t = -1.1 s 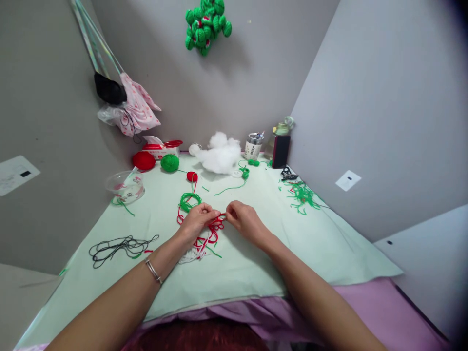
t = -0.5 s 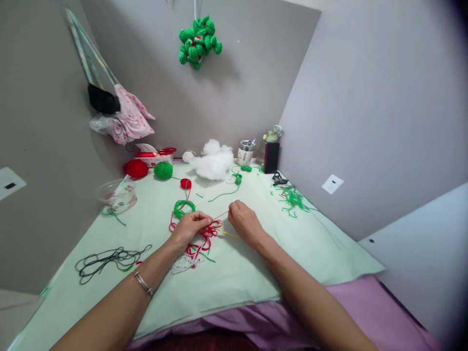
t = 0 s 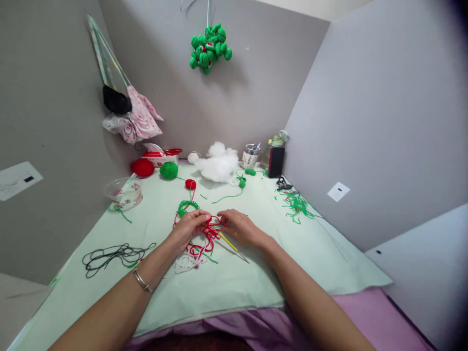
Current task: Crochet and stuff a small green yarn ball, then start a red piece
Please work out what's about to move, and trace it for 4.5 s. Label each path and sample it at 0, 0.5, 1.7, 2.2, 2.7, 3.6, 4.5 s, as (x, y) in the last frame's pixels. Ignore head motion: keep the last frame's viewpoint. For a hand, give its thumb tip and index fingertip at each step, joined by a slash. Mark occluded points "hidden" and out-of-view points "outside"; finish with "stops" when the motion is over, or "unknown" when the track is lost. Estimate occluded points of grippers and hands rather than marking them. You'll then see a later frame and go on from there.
small red crochet piece: (208, 218) (206, 216) (205, 215) (206, 221) (207, 218) (207, 219) (217, 237)
orange thread snips: hidden (235, 214) (223, 214) (217, 223) (225, 213) (231, 212) (228, 215)
yellow crochet hook: (230, 244) (230, 244) (230, 244) (230, 244) (230, 244) (230, 244) (258, 253)
left hand: (210, 212)/(213, 213) (205, 208)/(208, 207) (204, 207)/(207, 204) (209, 211)/(212, 208) (206, 209)/(209, 207) (208, 211)/(212, 210) (218, 233)/(221, 233)
right hand: (223, 228)/(218, 218) (240, 221)/(236, 219) (227, 211)/(221, 218) (222, 227)/(217, 223) (226, 210)/(221, 221) (228, 216)/(225, 202) (234, 233)/(225, 233)

